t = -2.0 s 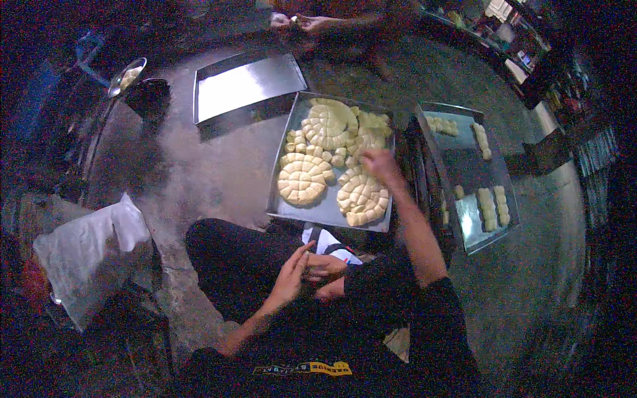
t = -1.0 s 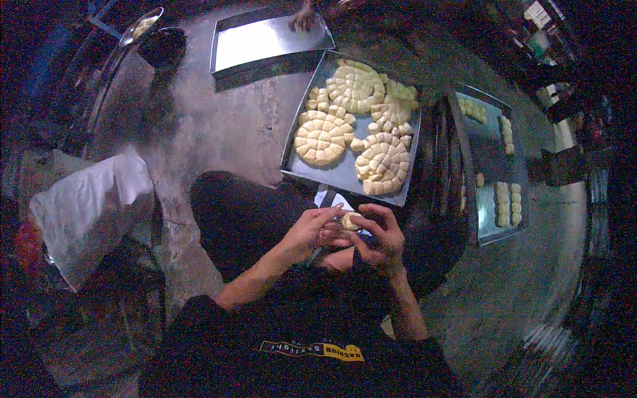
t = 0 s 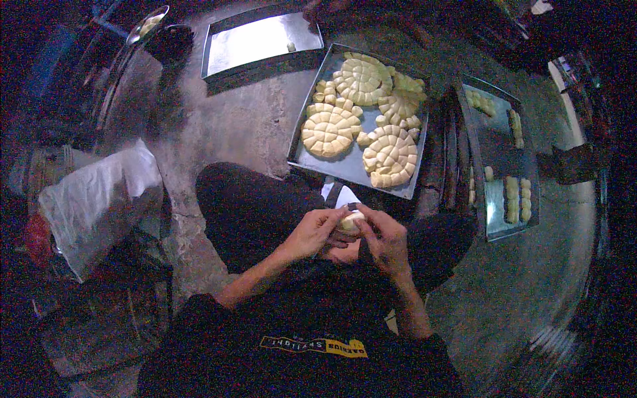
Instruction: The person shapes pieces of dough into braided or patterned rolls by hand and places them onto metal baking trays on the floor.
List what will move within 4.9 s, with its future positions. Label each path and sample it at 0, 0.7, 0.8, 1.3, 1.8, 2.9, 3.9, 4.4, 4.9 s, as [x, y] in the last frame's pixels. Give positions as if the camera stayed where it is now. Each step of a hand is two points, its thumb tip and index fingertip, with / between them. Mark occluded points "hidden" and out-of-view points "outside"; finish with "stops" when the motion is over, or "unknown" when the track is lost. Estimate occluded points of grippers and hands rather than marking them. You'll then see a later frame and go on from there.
small dough piece: [350, 222] [347, 232] [350, 230] [509, 178] [484, 165] [496, 175] stops
small dough piece: hidden hidden hidden hidden hidden [333, 197] [352, 237] [345, 244] [380, 241]
left hand: [344, 215]/[353, 219] [353, 220]/[357, 217] [354, 219]/[359, 215] [374, 201]/[379, 188] [303, 201]/[320, 196] [329, 195]/[338, 203] [344, 223]/[351, 223] [353, 250]/[355, 228] [362, 228]/[366, 207]
right hand: [356, 229]/[357, 211] [352, 247]/[356, 223] [351, 251]/[355, 227] [494, 177]/[496, 166] [494, 171]/[496, 165] [351, 210]/[349, 192] [358, 238]/[358, 222] [347, 246]/[351, 238] [372, 242]/[375, 220]

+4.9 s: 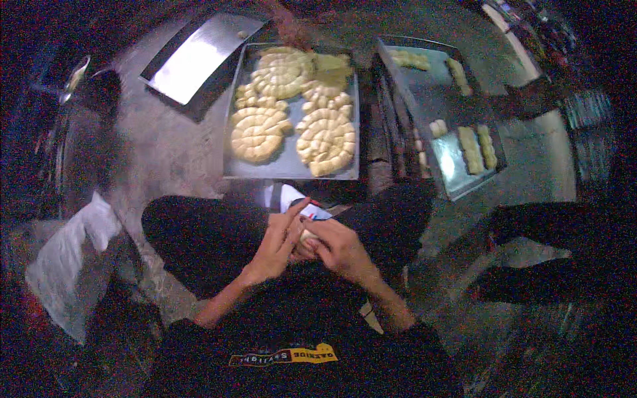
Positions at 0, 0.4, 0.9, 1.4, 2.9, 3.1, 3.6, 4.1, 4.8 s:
small dough piece: [308, 238] [454, 147] [437, 143] stops
small dough piece: hidden hidden hidden hidden [273, 232] [270, 233] [273, 243] [377, 194] [458, 144]
left hand: [299, 225]/[301, 202] [287, 212]/[292, 191] [246, 218]/[257, 203] [220, 223]/[231, 203] [278, 220]/[290, 218] [274, 220]/[288, 217] [288, 236]/[293, 225] [318, 217]/[323, 194] [253, 212]/[266, 199]
right hand: [314, 237]/[310, 213] [448, 149]/[457, 142] [439, 129]/[450, 122] [313, 107]/[315, 104] [293, 234]/[288, 216] [292, 238]/[288, 221] [291, 239]/[288, 221] [377, 205]/[376, 185] [453, 139]/[455, 134]

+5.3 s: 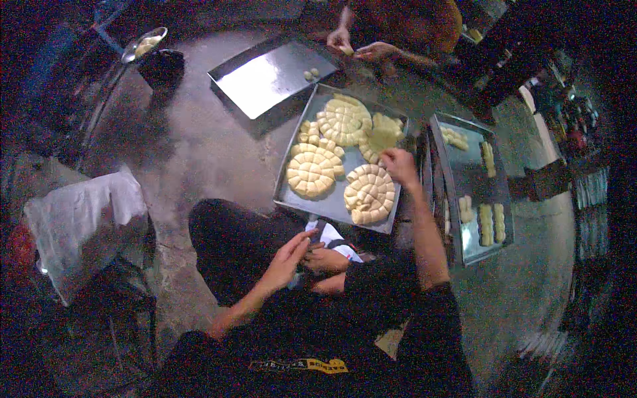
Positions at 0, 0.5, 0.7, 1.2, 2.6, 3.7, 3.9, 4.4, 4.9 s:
small dough piece: hidden [355, 151] [382, 177] [350, 267] [355, 274] [452, 246] [465, 241] stops
small dough piece: hidden hidden hidden hidden hidden hidden hidden [350, 168] [352, 248]
left hand: [309, 240]/[318, 232] [274, 243]/[289, 238] [295, 239]/[307, 237] [336, 248]/[337, 250] [335, 260]/[339, 256] [313, 252]/[325, 247] [303, 246]/[310, 236] [285, 248]/[298, 240] [334, 236]/[343, 244]
right hand: [385, 156]/[387, 153] [353, 151]/[356, 150] [363, 173]/[371, 172] [341, 270]/[343, 263] [342, 277]/[340, 261] [478, 221]/[487, 221] [408, 170]/[413, 169] [345, 168]/[352, 163] [350, 255]/[354, 239]

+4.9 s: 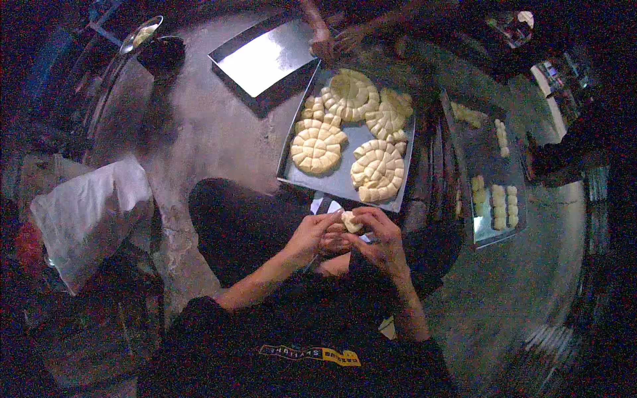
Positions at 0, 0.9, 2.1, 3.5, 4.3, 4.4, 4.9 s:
small dough piece: [351, 221] [339, 239] [469, 208] [484, 210] stops
small dough piece: hidden hidden hidden [338, 137] [340, 234] [338, 237] [323, 248]
left hand: [335, 213]/[345, 222] [335, 229]/[342, 232] [359, 227]/[363, 218] [267, 215]/[285, 207] [328, 221]/[336, 224] [329, 224]/[336, 228] [324, 239]/[323, 231]
right hand: [352, 233]/[356, 216] [348, 243]/[348, 226] [463, 215]/[466, 208] [337, 139]/[346, 134] [336, 251]/[331, 234] [332, 258]/[328, 237] [325, 258]/[327, 240]

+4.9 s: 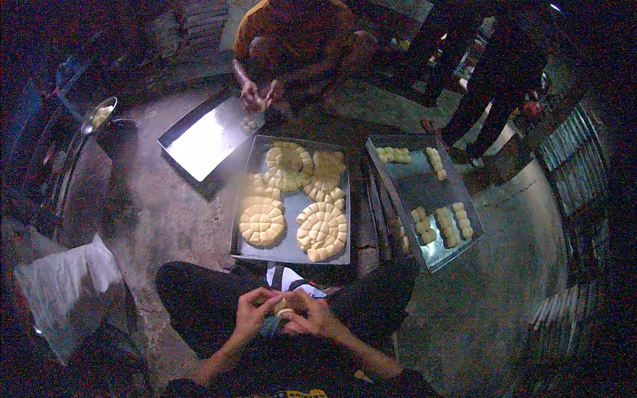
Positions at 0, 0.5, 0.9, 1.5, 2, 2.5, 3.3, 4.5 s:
small dough piece: [283, 309] [288, 303] [293, 310] [298, 303] [441, 245] [431, 247] stops
small dough piece: hidden hidden hidden hidden hidden hidden [274, 252] [288, 300]
left hand: [283, 302]/[281, 295] [284, 297]/[285, 298] [295, 307]/[299, 296] [296, 290]/[304, 286] [287, 285]/[292, 272] [260, 289]/[265, 277] [261, 274]/[274, 277] [279, 296]/[288, 296]
right hand: [287, 317]/[284, 302] [299, 306]/[294, 295] [301, 313]/[299, 307] [307, 317]/[302, 296] [434, 246]/[443, 234] [330, 198]/[334, 194] [276, 252]/[278, 241] [293, 306]/[290, 293]

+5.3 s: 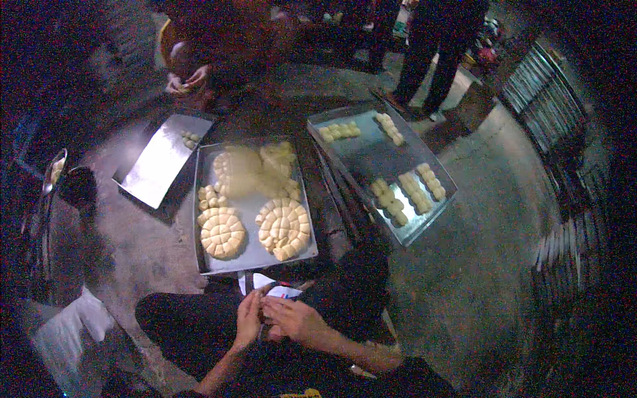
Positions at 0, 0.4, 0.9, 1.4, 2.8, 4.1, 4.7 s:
small dough piece: [265, 307] [419, 206] [392, 175] [349, 160] [349, 161] [375, 163] [416, 211]
left hand: [263, 298]/[270, 291] [256, 290]/[264, 278] [230, 293]/[240, 283] [226, 290]/[235, 281] [216, 294]/[229, 285] [219, 298]/[231, 290] [218, 287]/[233, 279]
right hand: [275, 329]/[265, 310] [413, 208]/[415, 199] [393, 174]/[396, 167] [348, 160]/[353, 153] [409, 185]/[412, 174] [373, 163]/[374, 151] [410, 212]/[412, 202]

